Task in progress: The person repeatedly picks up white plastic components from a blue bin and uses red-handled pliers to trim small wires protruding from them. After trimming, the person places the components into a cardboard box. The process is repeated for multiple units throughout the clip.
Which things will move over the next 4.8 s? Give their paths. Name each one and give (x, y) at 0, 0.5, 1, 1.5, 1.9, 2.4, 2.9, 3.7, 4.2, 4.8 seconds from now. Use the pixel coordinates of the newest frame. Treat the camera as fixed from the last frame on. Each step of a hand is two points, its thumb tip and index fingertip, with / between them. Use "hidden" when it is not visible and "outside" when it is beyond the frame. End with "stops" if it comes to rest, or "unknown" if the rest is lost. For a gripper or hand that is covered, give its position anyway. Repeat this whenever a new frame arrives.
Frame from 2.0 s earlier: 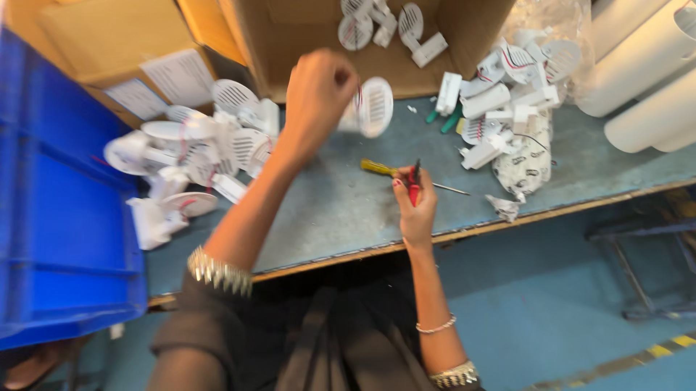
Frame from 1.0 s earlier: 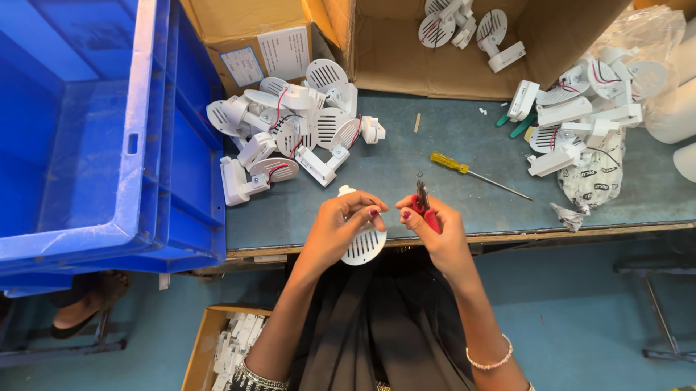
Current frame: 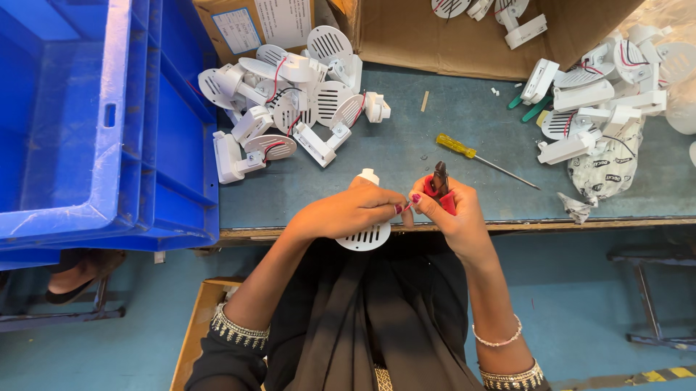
red-handled pliers: (442, 189) (443, 192) (441, 211) (417, 237) (413, 244) (415, 242) (416, 244) (426, 234) (471, 177) (476, 170)
white slotted plastic component: (364, 220) (368, 218) (361, 216) (350, 217) (351, 219) (351, 220) (351, 221) (357, 225) (348, 216) (283, 34)
left hand: (400, 212)/(406, 222) (405, 216)/(398, 223) (395, 216)/(391, 230) (380, 225)/(374, 234) (377, 233)/(364, 238) (379, 233)/(362, 236) (379, 235)/(366, 241) (390, 220)/(399, 217) (368, 197)/(378, 195) outside
right hand: (415, 197)/(416, 201) (415, 199)/(417, 203) (413, 212)/(409, 206) (401, 250)/(395, 246) (402, 259)/(398, 261) (404, 255)/(402, 260) (404, 252)/(416, 259) (408, 244)/(410, 248) (450, 177)/(446, 172) (457, 170)/(456, 162)

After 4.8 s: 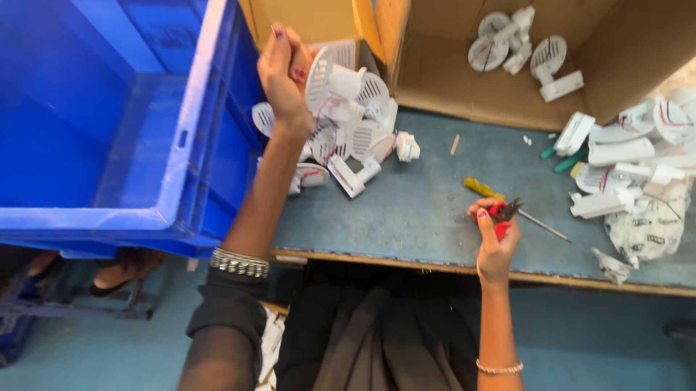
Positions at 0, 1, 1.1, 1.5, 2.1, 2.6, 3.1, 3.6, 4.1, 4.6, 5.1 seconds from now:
red-handled pliers: (502, 215) (516, 214) (517, 210) (512, 211) (522, 210) (441, 250) (439, 272) (463, 266) (488, 246) (481, 241) (485, 236)
white slotted plastic component: (332, 81) (317, 89) (317, 89) (317, 89) (317, 89) (317, 89) hidden hidden hidden hidden hidden
white slotted plastic component: (493, 52) (493, 52) (502, 55) (494, 58) (455, 132) (403, 209) (396, 215) (386, 228) (397, 226) stops
left hand: (276, 33)/(297, 51) (490, 62)/(477, 26) (496, 50)/(487, 22) (494, 50)/(485, 36) (446, 135)/(433, 141) (397, 230)/(402, 229) (405, 239)/(404, 235) (419, 265)/(419, 248) (432, 244)/(435, 242) (442, 240)/(441, 239) (441, 237)/(440, 235)
right hand: (482, 213)/(482, 205) (502, 210)/(496, 202) (503, 207)/(497, 198) (498, 206)/(494, 199) (504, 206)/(508, 198) (418, 250)/(420, 247) (417, 263)/(427, 252) (437, 258)/(441, 258) (454, 245)/(457, 240) (450, 240)/(455, 232) (454, 237)/(462, 229)

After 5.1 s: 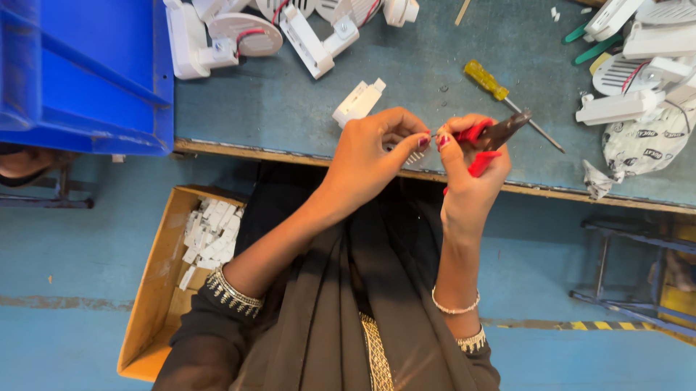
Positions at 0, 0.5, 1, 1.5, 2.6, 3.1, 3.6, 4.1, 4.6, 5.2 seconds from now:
red-handled pliers: (485, 141) (477, 122) (458, 176) (437, 170) (446, 172) (446, 172) (445, 172) (447, 173) (448, 172) (442, 174)
white slotted plastic component: (368, 113) (362, 112) (359, 116) (361, 123) (366, 130) (365, 131) (362, 133) (364, 134) (362, 131) (367, 121)
left hand: (426, 138)/(425, 135) (420, 145)/(416, 141) (424, 137)/(421, 137) (422, 148)/(424, 150) (432, 159)/(436, 154) (436, 151)/(439, 147) (433, 151)/(435, 147) (434, 154)/(436, 150) (433, 151)/(431, 149) (424, 146)/(425, 144)
right hand: (443, 138)/(457, 128) (437, 136)/(445, 115) (437, 176)/(424, 180) (417, 170)/(414, 175) (423, 171)/(420, 182) (425, 176)/(417, 180) (420, 174)/(414, 181) (423, 170)/(421, 190) (428, 176)/(420, 186) (419, 176)/(416, 167)

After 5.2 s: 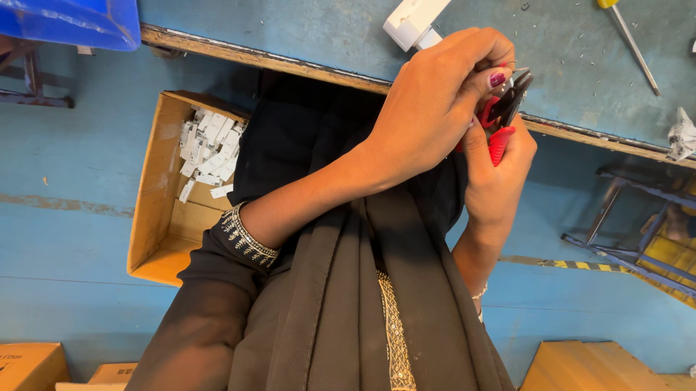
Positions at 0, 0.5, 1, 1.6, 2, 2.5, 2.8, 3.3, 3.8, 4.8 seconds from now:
red-handled pliers: (503, 115) (508, 109) (508, 111) (506, 114) (508, 114) (507, 114) (509, 115) (515, 111) (519, 119) (532, 111)
white slotted plastic component: (419, 22) (410, 27) (410, 29) (410, 31) (410, 29) (410, 31) (412, 30) (418, 21) (422, 9) outside
left hand: (495, 73)/(499, 68) (503, 66)/(498, 73) (502, 71)/(495, 82) (499, 72)/(496, 87) (501, 71)/(492, 84) (501, 74)/(491, 84) (496, 77)/(492, 83) (513, 73)/(507, 76) (518, 74)/(513, 67) (508, 72)/(494, 74)
right hand: (471, 115)/(469, 100) (471, 101)/(476, 93) (472, 101)/(474, 98) (470, 106)/(474, 104) (472, 107)/(473, 105) (473, 107)/(469, 107) (473, 111)/(469, 129) (478, 114)/(472, 112) (485, 119)/(475, 121) (500, 112)/(495, 121)

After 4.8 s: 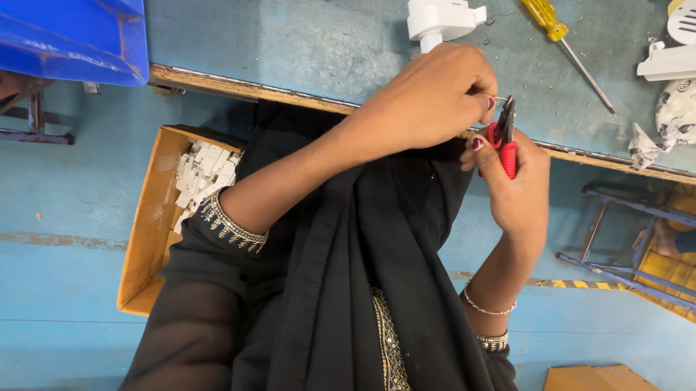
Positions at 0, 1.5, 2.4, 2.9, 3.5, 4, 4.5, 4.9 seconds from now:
red-handled pliers: (505, 137) (531, 115) (609, 56) (651, 59) (628, 68) (668, 60) (681, 47) (682, 47)
white slotted plastic component: (442, 27) (463, 5) outside outside outside stops
left hand: (479, 105)/(467, 107) (506, 79)/(503, 92) outside unknown
right hand: (476, 139)/(474, 146) (503, 117)/(504, 147) (591, 38)/(597, 44) (631, 42)/(628, 45) (616, 51)/(621, 53) (650, 40)/(640, 39) (668, 22)/(659, 23) (667, 26)/(662, 26)

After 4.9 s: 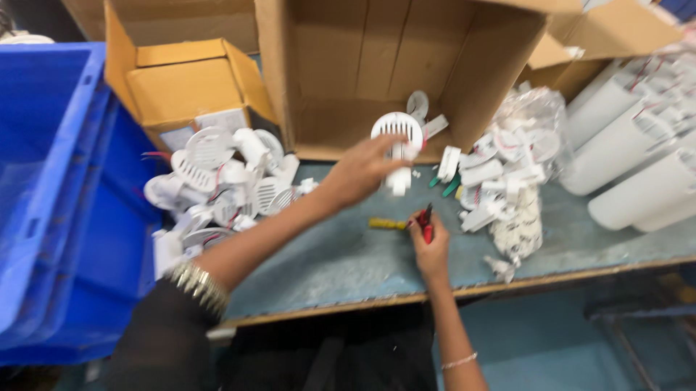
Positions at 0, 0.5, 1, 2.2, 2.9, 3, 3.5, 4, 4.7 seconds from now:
red-handled pliers: (425, 224) (371, 284) (362, 285) (336, 284) (325, 283) (325, 279) (316, 282) (316, 279) (318, 276)
white slotted plastic component: (397, 148) (326, 296) (315, 282) (307, 280) (291, 281) (290, 278) (280, 276) (280, 279) (286, 272)
left hand: (386, 172)/(405, 165) (318, 323)/(333, 319) (301, 297)/(298, 278) (307, 279)/(305, 282) (292, 290)/(285, 283) (292, 293)/(288, 286) (282, 288)/(288, 276) (302, 292)/(288, 282) (288, 289)/(286, 278)
right hand: (412, 220)/(413, 220) (349, 299)/(347, 283) (336, 288)/(340, 277) (321, 282)/(326, 276) (312, 283)/(318, 277) (308, 281)/(318, 278) (302, 280)/(310, 279) stops

